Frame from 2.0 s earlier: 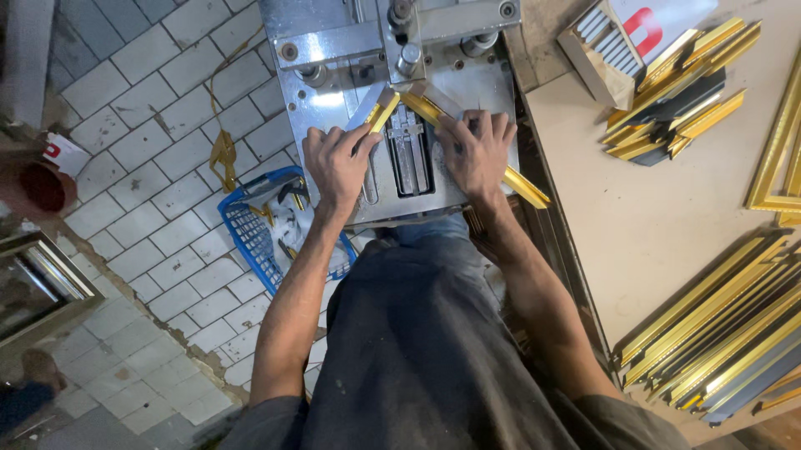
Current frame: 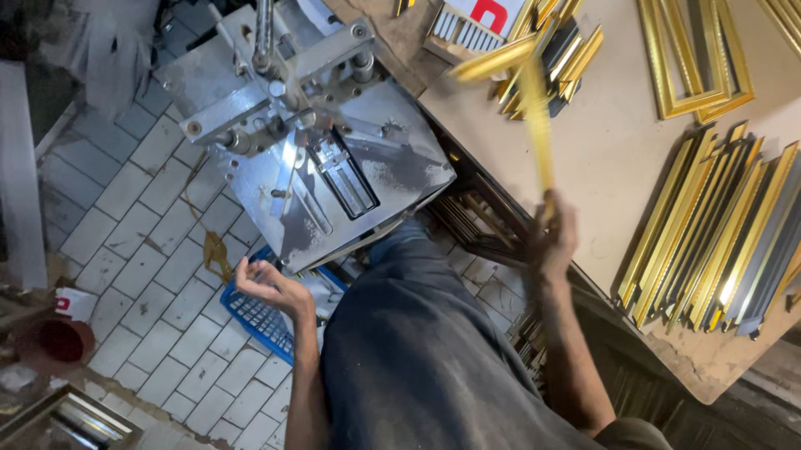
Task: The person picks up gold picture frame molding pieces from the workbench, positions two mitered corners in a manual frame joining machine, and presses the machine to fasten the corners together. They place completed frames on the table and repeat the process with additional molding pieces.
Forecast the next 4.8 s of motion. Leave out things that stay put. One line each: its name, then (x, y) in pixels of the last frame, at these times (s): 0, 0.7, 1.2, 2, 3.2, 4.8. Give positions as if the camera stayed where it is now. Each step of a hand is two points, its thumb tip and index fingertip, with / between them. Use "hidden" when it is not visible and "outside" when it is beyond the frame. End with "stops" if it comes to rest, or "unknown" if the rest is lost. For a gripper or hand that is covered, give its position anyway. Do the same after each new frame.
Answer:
metal frame joining machine: (307, 135) (319, 141) (328, 171) (318, 159) (329, 179) (331, 186)
short gold molding piece: (491, 60) (609, 34) stops
long gold molding piece: (538, 125) (615, 113) (614, 113) (614, 131) stops
left hand: (260, 258)/(242, 252) (276, 243)/(301, 219) (263, 247)/(276, 212) (276, 254)/(287, 219) (274, 248)/(285, 219) (267, 253)/(276, 219)
right hand: (543, 202)/(548, 189) (592, 174)/(606, 158) (583, 168)/(593, 158) (573, 185)/(575, 176) (431, 176)/(392, 158) unknown

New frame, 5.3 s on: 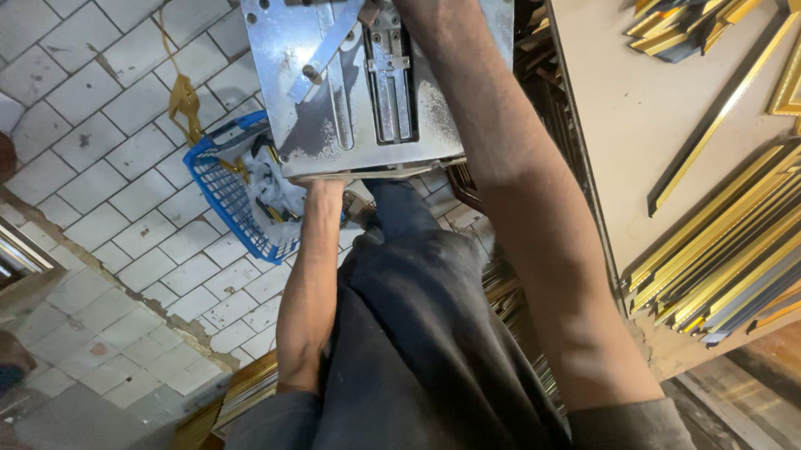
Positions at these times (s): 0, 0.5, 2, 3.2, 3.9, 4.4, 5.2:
metal frame joining machine: (382, 56) hidden (379, 9) stops
short gold molding piece: hidden hidden hidden (416, 194) (382, 189) (361, 85) (352, 41)
long gold molding piece: hidden hidden hidden hidden hidden (481, 146) (464, 91)
long gray-backed molding piece: hidden hidden hidden hidden (775, 186) (793, 246) (793, 246)
left hand: (278, 110)/(305, 74) (272, 188)/(273, 177) (366, 257)/(353, 247) (421, 206)/(410, 187) (384, 203)/(376, 186) (347, 108)/(339, 90) (359, 68)/(335, 47)

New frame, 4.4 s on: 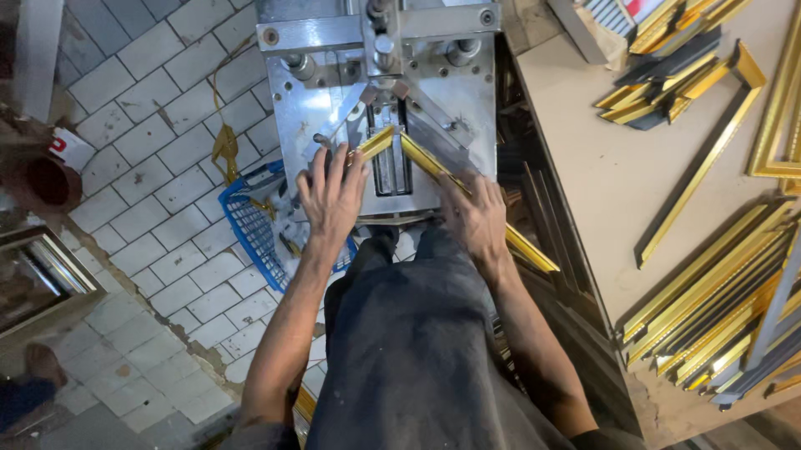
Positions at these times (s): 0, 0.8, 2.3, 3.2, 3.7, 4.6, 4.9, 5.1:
short gold molding piece: (748, 65) (748, 65) (748, 65) (434, 137) (420, 132) (414, 109) (414, 106) (435, 141)
long gold molding piece: (698, 172) (698, 172) (706, 178) (399, 213) (379, 233) (376, 189) (377, 187) (380, 212)
short gold molding piece: (372, 146) (363, 113) (273, 271) (263, 304) (268, 267) (277, 244) (275, 244) (297, 226)
long gold molding piece: (476, 200) (458, 153) (362, 242) (344, 266) (317, 182) (325, 161) (323, 160) (339, 169)
left hand: (359, 164)/(353, 150) (370, 133)/(350, 117) (353, 213)/(359, 198) (355, 247)/(352, 239) (351, 171)/(347, 144) (370, 135)/(355, 128) (371, 129)/(356, 118) (324, 199)/(289, 187)
right hand: (448, 196)/(444, 173) (419, 127)/(429, 109) (642, 189)/(694, 193) (447, 193)/(479, 158) (428, 179)/(428, 151) (426, 149)/(443, 128) (425, 145)/(435, 116) (416, 169)/(434, 149)

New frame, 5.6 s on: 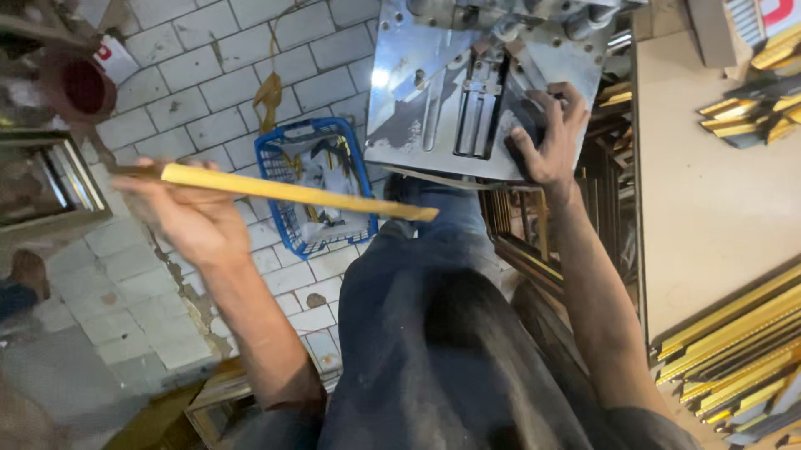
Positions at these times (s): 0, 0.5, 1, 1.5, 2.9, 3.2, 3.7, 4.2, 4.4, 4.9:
short gold molding piece: (428, 174) (339, 227) (336, 187) (336, 186) hidden hidden hidden hidden hidden hidden
long gold molding piece: (424, 164) (398, 153) (401, 119) (396, 125) outside stops
short gold molding piece: (424, 142) (493, 107) (509, 84) (505, 94) outside stops
long gold molding piece: (288, 193) (441, 192) (439, 164) (443, 167) outside stops
short gold molding piece: hidden hidden hidden hidden (737, 148) (793, 140) (463, 151) (451, 147) (437, 124) (466, 67)
long gold molding piece: hidden hidden hidden hidden hidden hidden hidden hidden (767, 268) (540, 140)
left hand: (151, 178)/(183, 157) (462, 131)/(454, 97) (452, 95)/(445, 70) (448, 105)/(428, 70) (409, 146)/(398, 120) (414, 132)/(401, 106) (428, 144)/(429, 130) (419, 151)/(421, 136) (423, 144)/(421, 132) (455, 93)/(446, 76)
right hand: (509, 132)/(532, 94) (500, 130)/(523, 98) (498, 124)/(510, 96) (503, 129)/(509, 106) (779, 138)/(780, 157) outside (684, 252)/(715, 256) (793, 368)/(786, 363) (700, 306)/(706, 306) (528, 169)/(536, 143)

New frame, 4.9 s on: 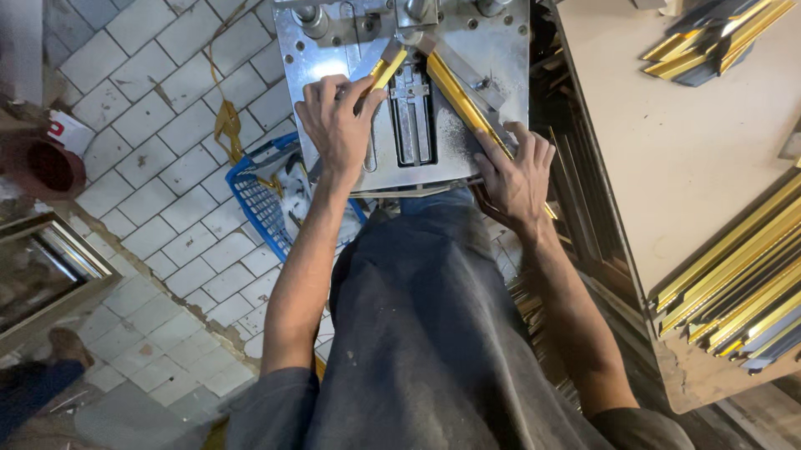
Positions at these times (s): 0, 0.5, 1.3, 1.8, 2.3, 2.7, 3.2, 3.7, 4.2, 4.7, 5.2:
short gold molding piece: (383, 71) (386, 80) (384, 83) (377, 100) (515, 53) (648, 7) outside stops
long gold molding piece: (482, 125) (489, 120) (487, 119) (476, 133) (786, 92) (777, 84) stops
short gray-backed molding piece: hidden hidden hidden hidden hidden (756, 36) (741, 79) stops
short gold molding piece: hidden hidden hidden hidden hidden hidden (710, 92) (376, 167) (385, 162) (378, 134) (384, 107)
long gold molding piece: hidden hidden hidden hidden hidden hidden hidden hidden hidden outside (658, 168)
left hand: (385, 95)/(370, 80) (388, 102)/(374, 90) (385, 104)/(367, 98) (377, 121)/(359, 116) (355, 126)/(341, 102) (352, 120)/(338, 98) (398, 140)/(381, 115) (389, 179)/(376, 157) (380, 178)/(378, 158) (369, 159)/(366, 132) (374, 132)/(372, 118)
right hand: (481, 154)/(481, 127) (478, 133)/(479, 117) (450, 106)/(451, 85) (491, 178)/(498, 143) (725, 152)/(762, 132) (753, 53)/(753, 61) (682, 119)/(707, 111) (773, 249)/outside (786, 274)/(784, 279) outside (635, 230)/(655, 201)

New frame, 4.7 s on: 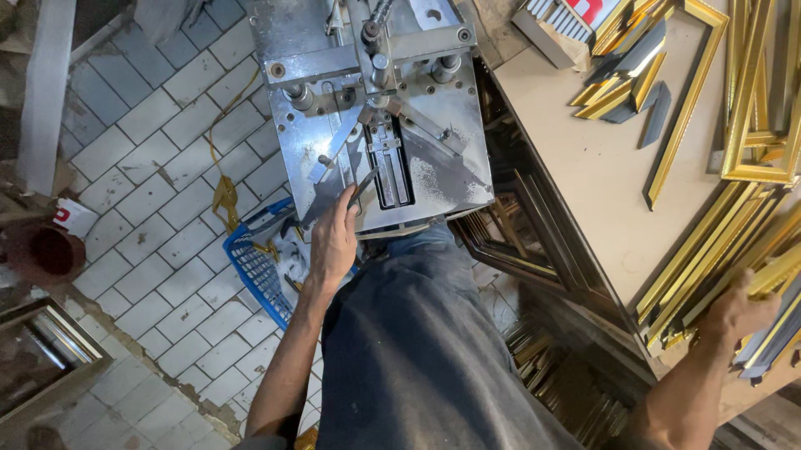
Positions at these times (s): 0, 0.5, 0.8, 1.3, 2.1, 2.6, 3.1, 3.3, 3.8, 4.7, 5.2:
short gold molding piece: (703, 13) (703, 13) (703, 13) (703, 13) (703, 13) (703, 13) outside (641, 68) (410, 141) (407, 131) (407, 129)
long gold molding piece: (686, 112) (686, 112) (686, 112) (686, 112) (686, 112) (686, 112) (774, 111) (538, 168) (384, 241) (377, 219) (380, 213)
short gold molding piece: (360, 189) (364, 166) (363, 129) (363, 137) (363, 131) (314, 279) (293, 285) (312, 256) (285, 319) (287, 270) (288, 268)
long gold molding piece: (770, 275) (607, 196) (468, 186) (455, 166) (455, 161) (406, 238) (382, 241) (431, 241) (347, 246) (328, 190) (330, 188)
left hand: (354, 211)/(350, 187) (357, 188)/(354, 176) (360, 156)/(356, 141) (364, 158)/(352, 149) (359, 154)/(350, 151) (394, 232)/(399, 217) (376, 233)/(379, 216) (411, 223)/(411, 203) (347, 251)/(333, 230) (363, 163)/(354, 146) (364, 155)/(356, 140)
right hand: (761, 267)/(763, 281) (601, 252)/(611, 224) (475, 210)/(472, 185) (421, 157)/(420, 139) (424, 158)/(427, 133) (527, 211)/(542, 190) (675, 161)/(660, 166) (486, 196)/(481, 190) (413, 198)/(422, 155) (413, 164)/(432, 143) (420, 160)/(426, 133)

